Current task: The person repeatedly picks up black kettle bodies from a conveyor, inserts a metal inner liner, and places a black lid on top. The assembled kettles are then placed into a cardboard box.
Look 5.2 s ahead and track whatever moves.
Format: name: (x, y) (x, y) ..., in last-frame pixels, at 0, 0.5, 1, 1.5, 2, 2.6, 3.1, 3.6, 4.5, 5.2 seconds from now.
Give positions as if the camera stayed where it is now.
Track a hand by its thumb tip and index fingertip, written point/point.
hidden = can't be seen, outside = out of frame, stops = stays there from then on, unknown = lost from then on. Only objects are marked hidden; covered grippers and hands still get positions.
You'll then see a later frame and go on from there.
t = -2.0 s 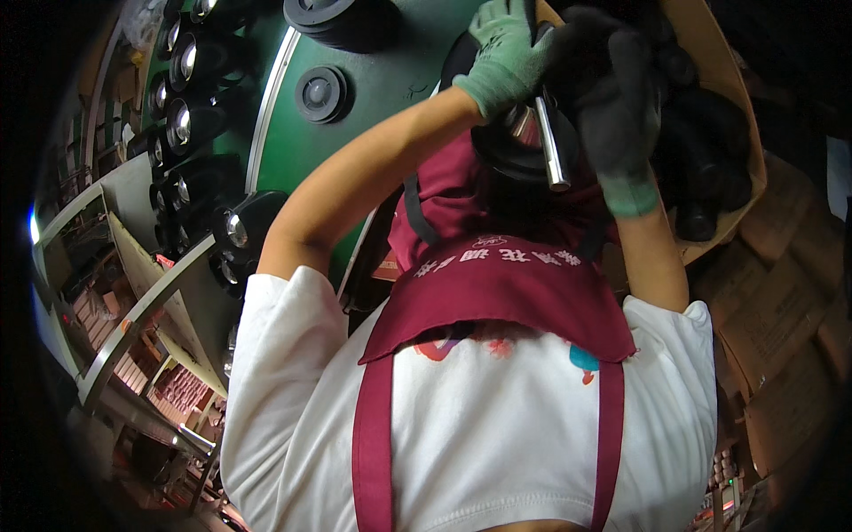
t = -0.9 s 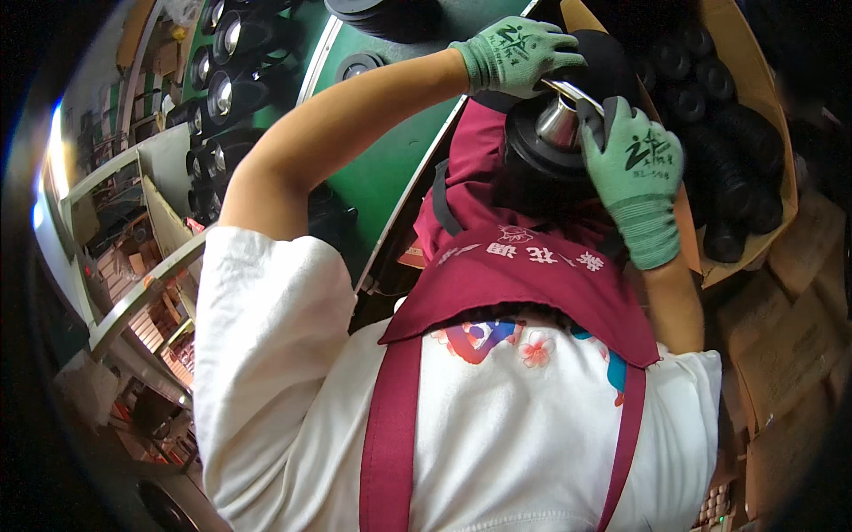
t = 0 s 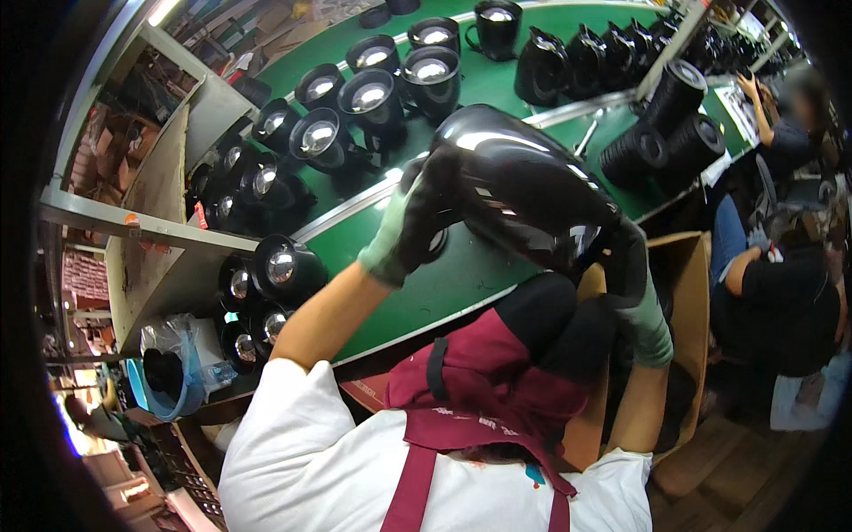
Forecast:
black kettle body: (522, 186) (506, 78) (505, 74) (515, 80) (531, 90) stops
black kettle body: (497, 29) (497, 29) (503, 19) (500, 3) (578, 290) (519, 354) (453, 299) (456, 288) (477, 336) (501, 350)
round black lid: (650, 146) (650, 146) (650, 146) (650, 146) (650, 146) (650, 146) (648, 147) (663, 145) (564, 352) (576, 369)
left hand: (454, 178)/(456, 158) (479, 16)/outside (481, 22)/(493, 8) (419, 15)/(431, 2) (457, 308)/(489, 229) (475, 345)/(491, 311) (448, 340)/(454, 311) (458, 340)/(463, 304) (427, 339)/(440, 319) (452, 335)/(465, 299)
right hand: (588, 265)/(607, 213) (508, 89)/(528, 80) (495, 88)/(523, 81) (539, 89)/(603, 45) (597, 349)/(640, 312) (582, 383)/(595, 343) (630, 144)/(660, 122) (651, 145)/(674, 120) (558, 377)/(578, 309) (582, 347)/(566, 311)

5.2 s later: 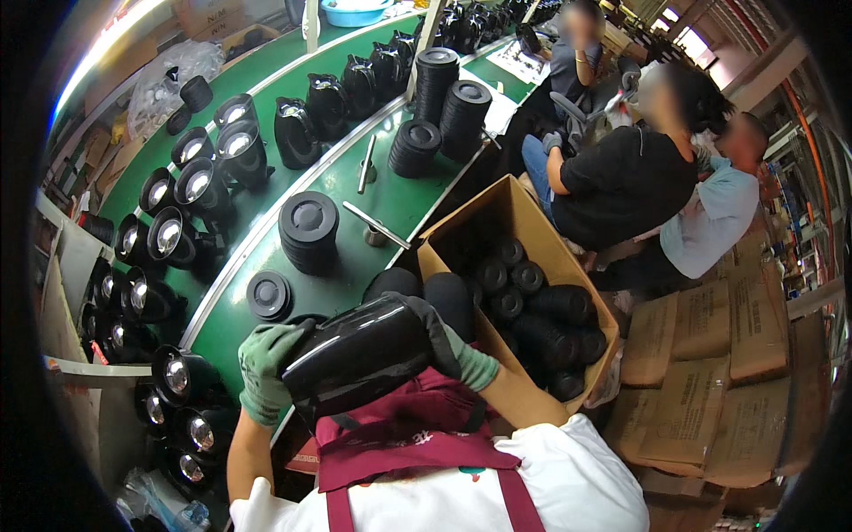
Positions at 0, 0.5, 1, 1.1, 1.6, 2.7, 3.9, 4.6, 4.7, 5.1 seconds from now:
black kettle body: (359, 354) (352, 341) (360, 344) (360, 347) (359, 349) (377, 345) (387, 350) (388, 352) (388, 353) (398, 359)
round black lid: (429, 332) (435, 317) (435, 321) (435, 323) (431, 320) (447, 325) (463, 330) (458, 332) (457, 333) (470, 331)
left hand: (310, 359)/(303, 325) (300, 346)/(299, 321) (311, 343)/(315, 320) (307, 340)/(313, 320) (309, 353)/(314, 333) (319, 358)/(331, 345) (345, 354)/(342, 320) (336, 355)/(350, 337) (337, 354)/(350, 337) (352, 360)/(346, 319)
right hand: (419, 313)/(394, 295) (435, 325)/(428, 286) (436, 323)/(425, 284) (441, 323)/(427, 287) (436, 321)/(416, 284) (451, 312)/(431, 280) (457, 323)/(440, 303) (457, 339)/(450, 296) (454, 336)/(447, 291) (466, 329)/(444, 298)

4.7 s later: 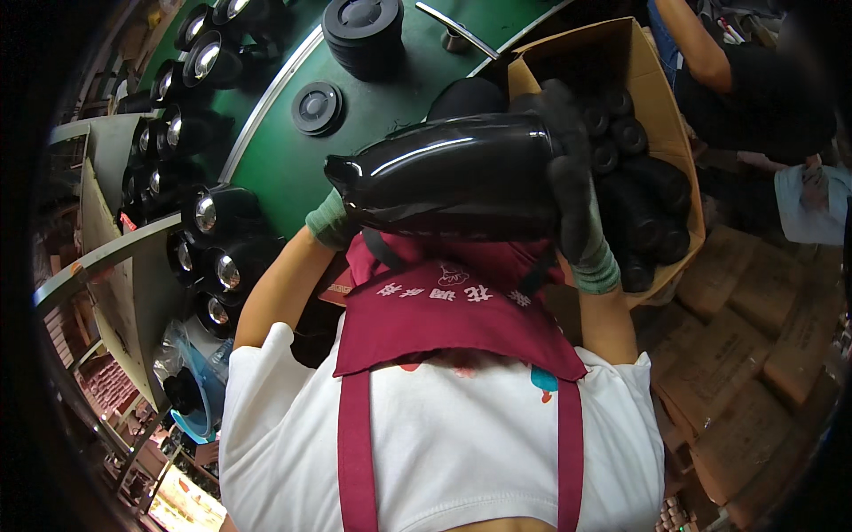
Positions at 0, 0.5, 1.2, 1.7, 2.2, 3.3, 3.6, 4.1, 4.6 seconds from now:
black kettle body: (453, 176) (463, 185) (475, 160) (485, 198) (488, 210) stops
metal T-handle wrench: (455, 35) (455, 35) (455, 35) (455, 35) hidden (506, 153) (502, 155) (539, 165) (484, 151)
round black lid: (556, 169) (575, 172) (590, 151) (503, 168) (497, 175) (496, 178) (492, 176) stops
left hand: (389, 170)/(410, 149) (401, 178)/(402, 123) (409, 170)/(408, 123) (462, 202)/(467, 124) (494, 213)/(486, 159) (516, 133)/(500, 115) (502, 136)/(500, 118) (592, 156)/(598, 139) (511, 120)/(500, 97)
right hand: (549, 172)/(552, 109) (567, 167)/(545, 119) (584, 136)/(560, 91) (516, 171)/(507, 131) (540, 167)/(530, 155) (531, 158)/(531, 122) (559, 136)/(540, 129) (422, 192)/(428, 167) (521, 114)/(520, 93)

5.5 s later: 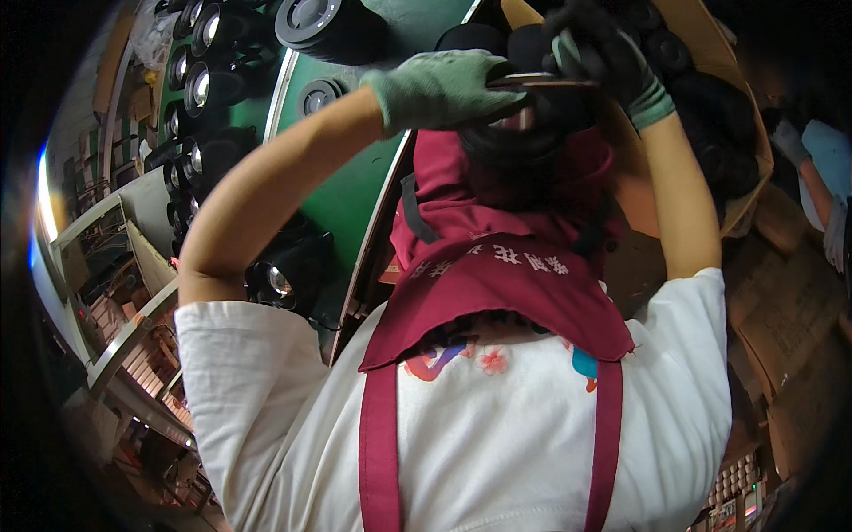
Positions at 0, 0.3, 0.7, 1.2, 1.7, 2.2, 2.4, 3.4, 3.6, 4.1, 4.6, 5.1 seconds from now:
black kettle body: (522, 166) (530, 148) (509, 168) (506, 175) (505, 182) (498, 172) (483, 154) (510, 160) (500, 160) (497, 171) (507, 152) (276, 65)
metal T-handle wrench: (522, 96) (500, 115) (487, 114) (496, 121) (505, 129) (500, 128) (504, 113) (501, 110) (499, 110) (497, 111) outside outside
round black lid: (516, 136) (521, 130) (499, 136) (501, 145) (499, 154) (488, 144) (483, 138) (499, 127) (497, 132) (493, 142) (511, 120) hidden
left hand: (521, 94)/(498, 84) (561, 51)/(568, 29) (509, 45)/(502, 37) (515, 118)/(490, 88) (502, 112)/(510, 84) (515, 117)/(519, 89) (562, 46)/(556, 39) (487, 73)/(479, 54) (532, 114)/(495, 113) (473, 107)/(501, 79) (493, 161)/(496, 81) (203, 113)/(223, 93)
right hand: (581, 22)/(555, 21) (424, 235)/(427, 204) (511, 36)/(499, 12) (494, 51)/(496, 44) (537, 113)/(553, 94) (527, 146)/(538, 154) (495, 141)/(530, 151) (515, 69)/(505, 45) (489, 56)/(490, 38) (519, 95)/(543, 86) outside outside

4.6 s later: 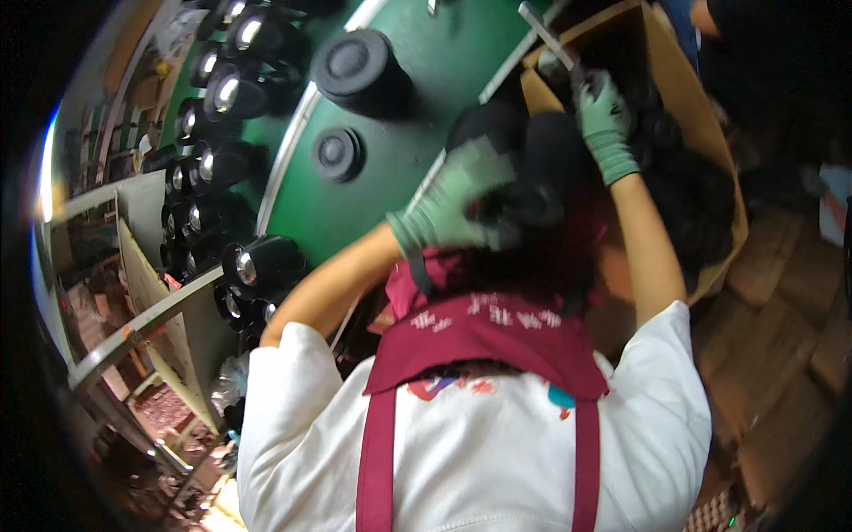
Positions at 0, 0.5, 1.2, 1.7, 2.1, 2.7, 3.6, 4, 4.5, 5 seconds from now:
black kettle body: (513, 239) (328, 128) outside outside outside outside outside outside outside hidden
black kettle body: hidden (219, 7) outside outside outside (345, 183) (347, 209) (344, 199) (309, 190) (356, 163)
metal T-handle wrench: (555, 51) (474, 52) stops
left hand: (497, 243)/(512, 172) (238, 151)/(255, 129) outside outside outside (344, 223)/(326, 166) (382, 251)/(379, 227) (364, 232)/(386, 209) (322, 206)/(360, 178) (373, 197)/(393, 177)
right hand: (577, 84)/(592, 73) (479, 25)/(475, 8) outside outside outside (488, 164)/(474, 108) (354, 90)/(333, 33) (344, 88)/(320, 31) outside outside

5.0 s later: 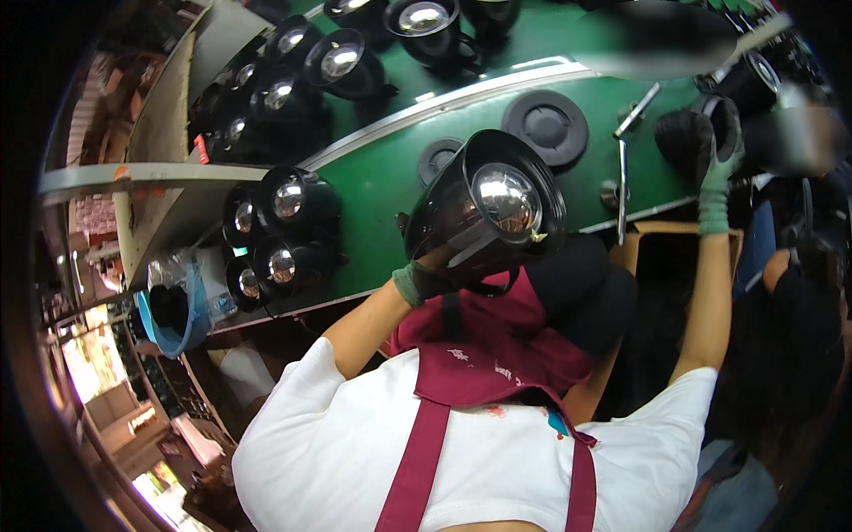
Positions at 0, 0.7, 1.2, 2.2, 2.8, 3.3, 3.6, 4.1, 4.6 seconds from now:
black kettle body: (482, 213) (506, 286) (546, 312) (520, 339) (529, 352) (530, 349) (540, 341) (553, 377) (541, 371)
round black lid: (716, 136) (591, 350) (641, 341) (611, 392) (617, 398) (615, 392) (618, 398) (605, 447) (561, 355)
left hand: (460, 239)/(484, 232) (457, 287)/(476, 259) (475, 302)/(497, 263) (461, 297)/(482, 271) (485, 315)/(505, 279) (489, 312)/(517, 280) (492, 292)/(512, 268) (511, 297)/(540, 300) (547, 353)/(572, 303)
right hand: (699, 128)/(733, 104) (571, 371)/(618, 296) (624, 355)/(633, 317) (615, 374)/(644, 335) (622, 369)/(628, 323) (614, 362)/(619, 318) (612, 397)/(638, 327) (567, 444)/(623, 415) (580, 369)/(593, 345)

